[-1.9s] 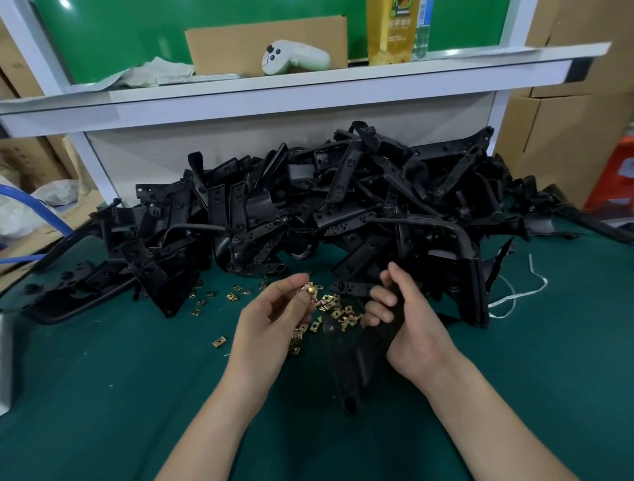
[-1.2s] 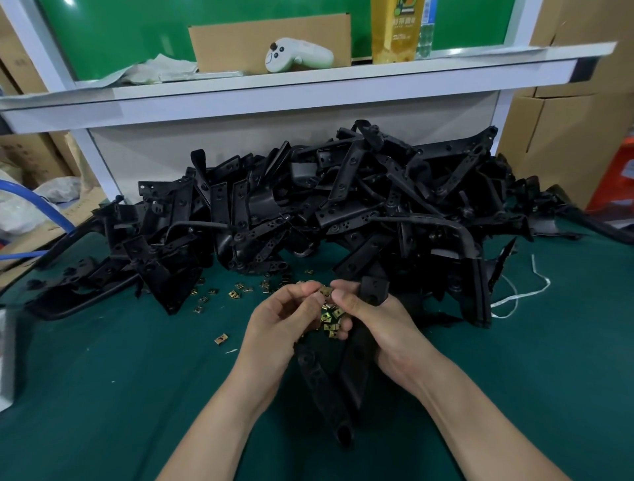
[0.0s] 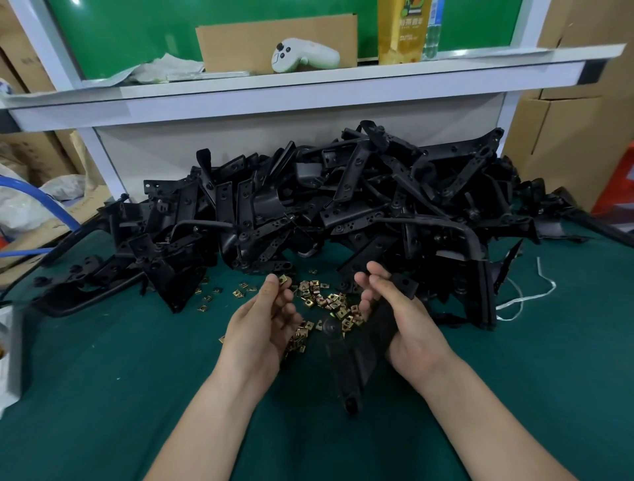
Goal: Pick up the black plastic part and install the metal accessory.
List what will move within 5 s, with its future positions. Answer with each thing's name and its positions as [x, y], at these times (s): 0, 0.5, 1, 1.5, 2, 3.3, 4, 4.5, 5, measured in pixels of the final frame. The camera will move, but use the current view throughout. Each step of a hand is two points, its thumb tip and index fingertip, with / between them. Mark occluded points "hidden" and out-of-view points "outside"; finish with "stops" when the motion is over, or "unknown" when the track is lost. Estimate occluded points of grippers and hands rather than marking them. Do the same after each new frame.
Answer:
black angled plastic bracket: [369, 345] [396, 323] [395, 326] [394, 326] [392, 327] [384, 329] stops
brass metal clip: [283, 281] [293, 280] [299, 283] [304, 282] [314, 288] [344, 307] [345, 307] [350, 313] [345, 309]
left hand: [275, 274]/[292, 282] [288, 283]/[291, 268] [289, 283]/[301, 270] [298, 288]/[305, 272] [310, 300]/[309, 270] [349, 315]/[354, 297] [345, 315]/[352, 299] [346, 321]/[351, 307] [341, 318]/[346, 287]
right hand: [366, 279]/[362, 266] [407, 268]/[402, 257] [406, 270]/[400, 257] [406, 269]/[400, 257] [405, 269]/[399, 257] [407, 269]/[405, 256] [408, 270]/[408, 258] stops

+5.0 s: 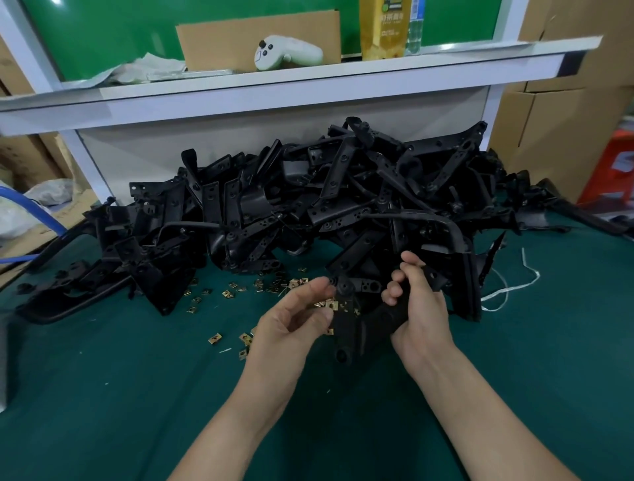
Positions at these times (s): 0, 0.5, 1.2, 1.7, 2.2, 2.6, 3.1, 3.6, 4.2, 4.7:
black angled plastic bracket: [369, 321] [370, 320] [366, 324] [367, 325] [362, 328] [365, 327] [365, 325] [363, 330] [339, 357] [343, 352]
brass metal clip: [331, 304] [326, 311] [319, 311] [325, 312] [334, 310] [338, 307] [340, 306] [333, 311] [303, 376] [305, 366]
brass metal clip: hidden hidden hidden hidden hidden hidden hidden [299, 298] [308, 296] [320, 296]
left hand: [328, 314]/[332, 283] [354, 311]/[356, 329] [344, 310]/[323, 342] [342, 313]/[327, 346] [324, 294]/[337, 328] [304, 322]/[287, 305] [303, 307]/[288, 313] [301, 304]/[303, 304] [318, 305]/[321, 281] [309, 296]/[316, 288]
right hand: [398, 264]/[398, 253] [398, 266]/[396, 254] [390, 267]/[387, 255] [389, 271]/[385, 260] [394, 257]/[385, 267] [400, 259]/[396, 274] [401, 260]/[397, 274] [393, 259]/[391, 274] [319, 294]/[307, 290] [329, 287]/[320, 282]

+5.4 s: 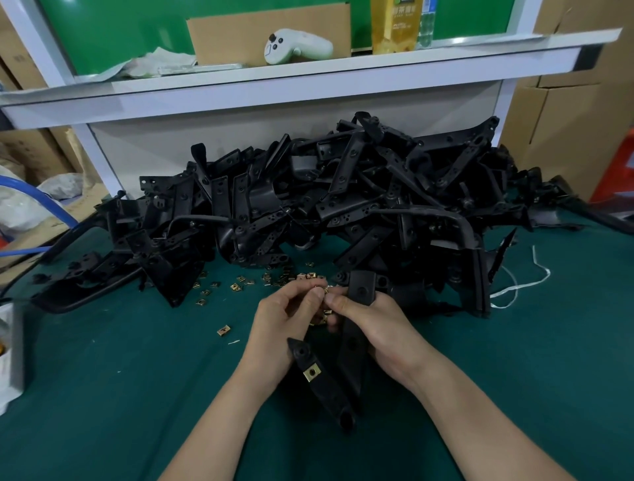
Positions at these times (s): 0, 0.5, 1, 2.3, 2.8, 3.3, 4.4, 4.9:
black angled plastic bracket: [350, 355] [348, 355] [364, 336] [373, 315] [377, 311] [377, 311] [383, 313] [384, 314]
brass metal clip: [312, 373] [308, 376] [324, 336] [342, 301] [346, 297] [347, 297] [360, 289] [362, 289]
brass metal clip: [326, 290] [319, 299] [297, 279] [270, 270] [273, 263] [289, 264] [347, 314] [349, 319]
left hand: [318, 290]/[327, 284] [312, 296]/[323, 297] [290, 279]/[301, 272] [278, 276]/[285, 265] [275, 269]/[282, 265] [289, 272]/[294, 259] [344, 311]/[348, 316] [343, 312]/[350, 319]
right hand: [324, 296]/[317, 295] [323, 301]/[316, 305] [353, 280]/[353, 275] [382, 263]/[379, 252] [387, 262]/[385, 252] [388, 262]/[386, 251] [410, 260]/[415, 250] [413, 265]/[419, 253]

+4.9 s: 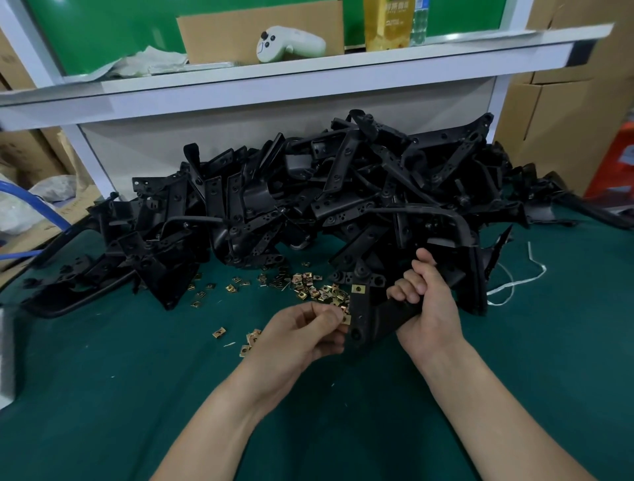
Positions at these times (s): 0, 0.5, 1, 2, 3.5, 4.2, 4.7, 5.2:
black angled plastic bracket: [380, 313] [384, 313] [384, 313] [383, 313] [387, 314] [381, 315] [377, 306] [369, 276]
brass metal clip: [359, 289] [360, 288] [358, 289] [361, 288] [367, 287] [358, 289] [352, 278] [346, 255]
brass metal clip: [346, 319] [351, 317] [334, 301] [345, 312] [355, 313] [349, 315] [340, 304] [324, 281]
left hand: [339, 312]/[346, 319] [354, 306]/[358, 309] [317, 325]/[335, 302] [339, 313]/[350, 317] [351, 309]/[356, 317] [363, 315]/[349, 317] [358, 309]/[340, 319] [336, 292]/[325, 284]
right hand: [409, 263]/[415, 251] [417, 271]/[422, 258] [416, 271]/[420, 259] [413, 268]/[421, 259] [426, 277]/[429, 266] [417, 283]/[419, 271] [410, 276]/[417, 268] [387, 251]/[370, 256]

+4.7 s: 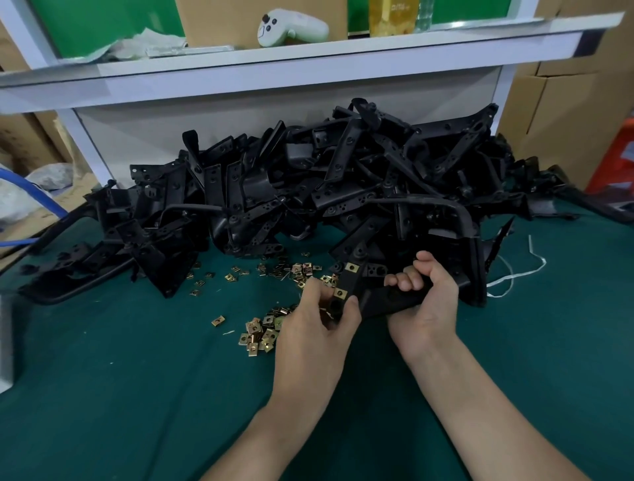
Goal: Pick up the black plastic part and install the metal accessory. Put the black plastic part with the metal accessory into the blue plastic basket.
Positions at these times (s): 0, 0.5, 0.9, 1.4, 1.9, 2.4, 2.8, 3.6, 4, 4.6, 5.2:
black angled plastic bracket: [376, 296] [370, 265] [369, 264] [359, 267] [360, 261] [360, 261] [358, 259] [354, 264] [372, 275] [380, 304] outside
brass metal clip: [352, 268] [347, 244] [345, 243] [363, 298] [354, 308] [356, 304] [337, 234] [331, 234] [344, 255] [343, 284] [602, 315]
brass metal clip: [340, 294] [324, 270] [321, 267] [329, 293] [326, 293] [327, 292] [314, 261] [311, 260] [328, 285] [327, 314] hidden
left hand: [358, 298]/[339, 308] [336, 281]/[325, 273] [336, 276]/[324, 266] [324, 296]/[329, 292] [316, 300]/[318, 257] [318, 298]/[319, 271] [327, 277]/[317, 265] [322, 275]/[311, 260] [337, 302]/[330, 290] [333, 323]/[336, 326] [587, 362]/[626, 397]
right hand: [410, 267]/[418, 259] [388, 241]/[371, 246] [374, 244]/[353, 250] [385, 244]/[367, 226] [386, 248]/[376, 214] [388, 247]/[382, 218] [367, 249]/[340, 251] [362, 254]/[353, 249] [372, 266]/[365, 257] [383, 296]/[380, 286] [586, 359]/[567, 365]

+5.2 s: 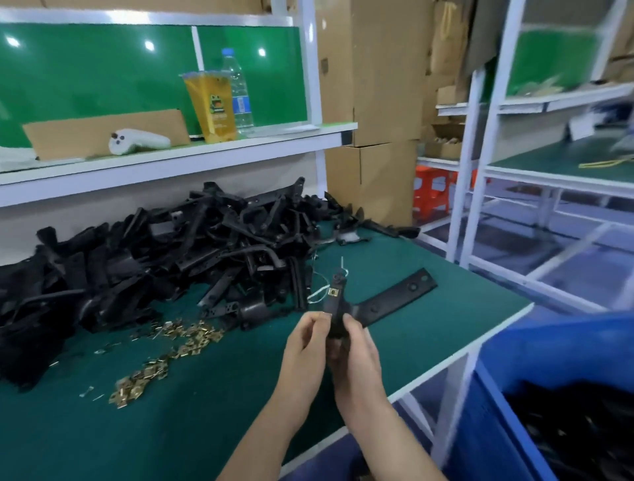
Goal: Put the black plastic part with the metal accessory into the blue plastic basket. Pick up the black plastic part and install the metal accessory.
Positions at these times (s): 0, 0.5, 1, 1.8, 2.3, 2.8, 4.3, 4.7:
black angled plastic bracket: [248, 313] [248, 313] [248, 313] [241, 312] [207, 309] [208, 317] [213, 302] [212, 303]
brass metal clip: hidden hidden hidden hidden hidden [176, 315] [173, 313] [157, 317]
left hand: [329, 318]/[342, 329] [543, 330]/[560, 319] [287, 320]/[301, 311] [193, 345]/[189, 336] [169, 328]/[171, 322] [170, 313]/[183, 311] [166, 315]/[183, 313] [156, 311]/[159, 321]

